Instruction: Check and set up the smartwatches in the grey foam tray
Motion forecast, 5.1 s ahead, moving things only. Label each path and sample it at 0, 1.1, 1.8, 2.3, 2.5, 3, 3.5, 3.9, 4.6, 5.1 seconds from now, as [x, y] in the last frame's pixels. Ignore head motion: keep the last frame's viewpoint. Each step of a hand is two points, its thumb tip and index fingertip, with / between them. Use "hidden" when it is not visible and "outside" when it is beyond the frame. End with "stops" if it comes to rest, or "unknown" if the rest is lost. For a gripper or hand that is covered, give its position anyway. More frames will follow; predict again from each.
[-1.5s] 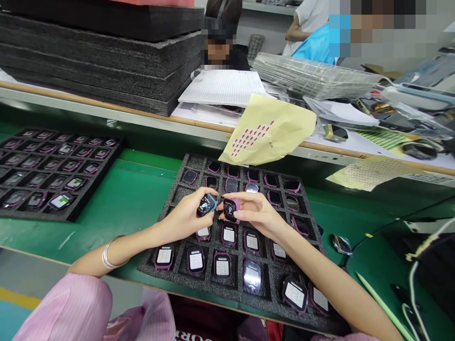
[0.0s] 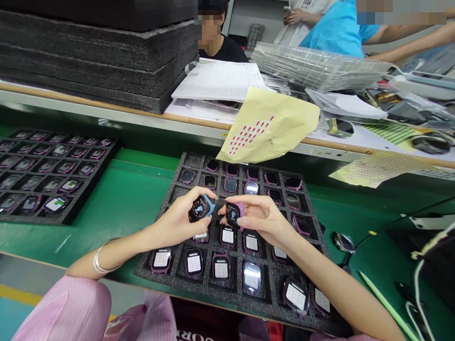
blue smartwatch: [201, 207] [208, 207] [207, 209] [189, 207] [194, 203] [200, 205] [199, 210] stops
purple smartwatch: [234, 213] [232, 208] [232, 208] [218, 203] [224, 209] [221, 212] [226, 216] [225, 218] [228, 221] [229, 223]
left hand: [210, 217]/[215, 199] [210, 213]/[214, 196] [214, 210]/[212, 200] [197, 219]/[197, 197] [203, 213]/[203, 193] [209, 216]/[208, 196] [209, 220]/[210, 201] [205, 223]/[213, 208] [205, 224]/[212, 207] [205, 221]/[213, 204]
right hand: [237, 220]/[226, 198] [232, 207]/[224, 188] [233, 202]/[225, 186] [217, 215]/[212, 192] [219, 209]/[213, 189] [228, 209]/[217, 196] [230, 218]/[219, 201] [230, 221]/[222, 205] [231, 226]/[222, 208] [233, 225]/[223, 208]

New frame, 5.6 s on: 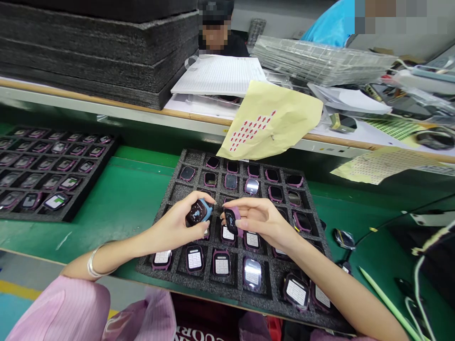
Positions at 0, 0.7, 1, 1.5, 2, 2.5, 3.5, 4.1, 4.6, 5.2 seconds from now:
blue smartwatch: [198, 212] [207, 204] [208, 207] [207, 206] [187, 188] [194, 201] [195, 201] [198, 208] stops
purple smartwatch: [232, 220] [233, 207] [232, 207] [233, 210] [173, 216] hidden hidden hidden hidden hidden
purple smartwatch: hidden hidden hidden hidden [205, 198] [211, 203] [224, 213] [226, 216] [228, 221] [230, 216]
left hand: [204, 222]/[213, 203] [206, 206]/[215, 192] [209, 208]/[217, 195] [209, 207]/[215, 194] [191, 189]/[195, 172] [200, 208]/[209, 187] [207, 208]/[208, 187] [206, 216]/[214, 199] stops
right hand: [235, 223]/[224, 205] [237, 203]/[227, 189] [234, 205]/[226, 190] [230, 212]/[225, 192] [170, 230]/[168, 202] [201, 200]/[203, 194] [229, 216]/[220, 200] [231, 221]/[221, 203] [232, 226]/[222, 207] [234, 224]/[224, 204]

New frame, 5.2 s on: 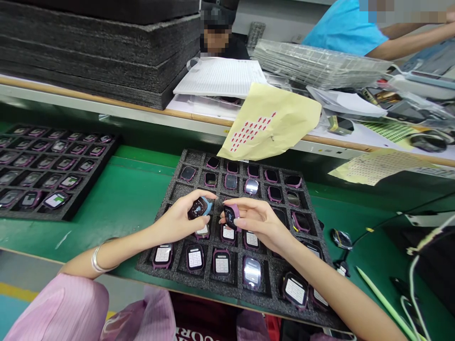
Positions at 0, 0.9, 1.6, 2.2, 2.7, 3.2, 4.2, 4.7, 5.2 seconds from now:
purple smartwatch: [231, 215] [228, 211] [233, 213] [232, 213] [221, 200] hidden hidden hidden hidden
purple smartwatch: hidden hidden hidden hidden hidden [228, 204] [231, 213] [235, 218] [235, 218]
left hand: [205, 217]/[215, 200] [209, 207]/[213, 192] [210, 208]/[216, 193] [214, 207]/[215, 196] [213, 204]/[213, 196] [209, 200]/[209, 189] [213, 213]/[216, 196] [214, 216]/[218, 200] [211, 218]/[218, 205]
right hand: [235, 223]/[225, 204] [233, 208]/[221, 195] [234, 210]/[226, 195] [234, 208]/[225, 196] [210, 208]/[205, 191] [227, 206]/[228, 204] [237, 216]/[225, 198] [241, 225]/[229, 204] [239, 223]/[229, 205]

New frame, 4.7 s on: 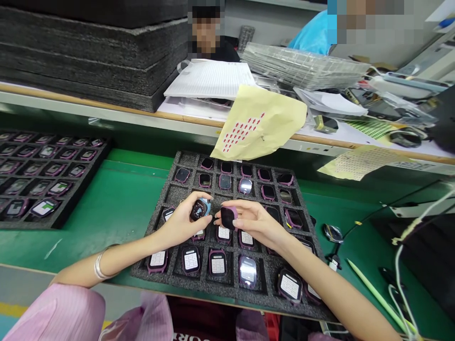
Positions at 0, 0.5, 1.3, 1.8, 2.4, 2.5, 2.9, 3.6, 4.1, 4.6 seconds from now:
right hand: [234, 224]/[222, 204] [232, 222]/[222, 204] [230, 224]/[223, 206] [233, 228]/[226, 209] [232, 212]/[222, 198] [232, 213]/[222, 198] [231, 215]/[222, 196] [230, 217]/[220, 197] [230, 229]/[223, 210] [232, 229]/[226, 209]

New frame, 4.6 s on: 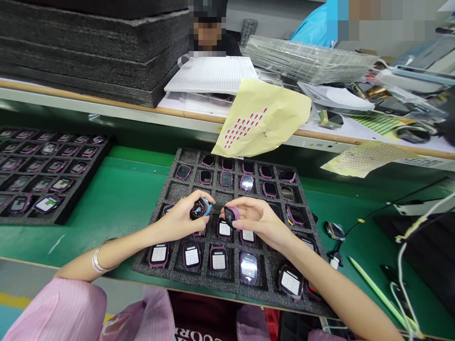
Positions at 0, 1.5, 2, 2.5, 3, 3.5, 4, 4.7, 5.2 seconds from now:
blue smartwatch: [200, 208] [198, 205] [202, 204] [206, 206] [207, 208] [207, 207] [205, 207] [171, 178] [170, 193]
purple smartwatch: hidden hidden hidden hidden hidden hidden hidden [249, 206] [251, 221]
left hand: [205, 217]/[212, 203] [202, 214]/[209, 201] [209, 214]/[211, 195] [207, 211]/[213, 195] [211, 212]/[215, 198] [215, 207]/[215, 198] [214, 207]/[213, 197] [181, 177]/[176, 167] [180, 194]/[176, 183]
right hand: [233, 226]/[227, 206] [237, 230]/[232, 210] [237, 206]/[227, 193] [236, 207]/[226, 194] [230, 214]/[225, 196] [233, 214]/[224, 197] [227, 222]/[222, 190] [241, 208]/[240, 203] [245, 224]/[242, 211]

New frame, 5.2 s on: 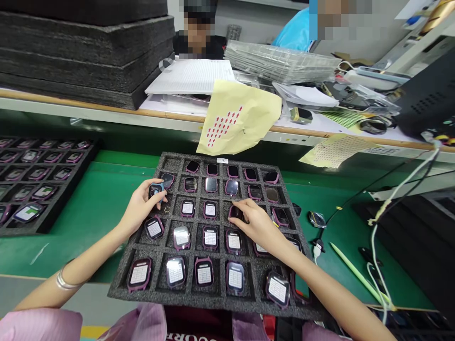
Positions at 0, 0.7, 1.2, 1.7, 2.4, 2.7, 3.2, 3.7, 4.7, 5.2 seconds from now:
blue smartwatch: [156, 191] [196, 201] [194, 207] [195, 211] [195, 209] [194, 210] [194, 209] [191, 205] [201, 206] [202, 206]
purple smartwatch: [237, 213] [232, 203] [218, 210] [221, 213] [226, 211] [227, 213] [225, 211] [230, 209] [223, 207] [225, 209]
left hand: [166, 191]/[163, 181] [204, 209]/[205, 196] [203, 213]/[204, 200] [204, 217]/[206, 203] [201, 216]/[206, 203] [201, 217]/[208, 204] [201, 216]/[207, 204] [199, 213]/[203, 200] [203, 209]/[209, 195] [206, 209]/[210, 196]
right hand: [231, 217]/[228, 204] [225, 190]/[219, 191] [222, 211]/[213, 191] [224, 216]/[214, 200] [227, 216]/[220, 200] [229, 219]/[221, 202] [227, 216]/[220, 201] [233, 216]/[225, 199] [227, 208]/[218, 194] [225, 207]/[219, 196]

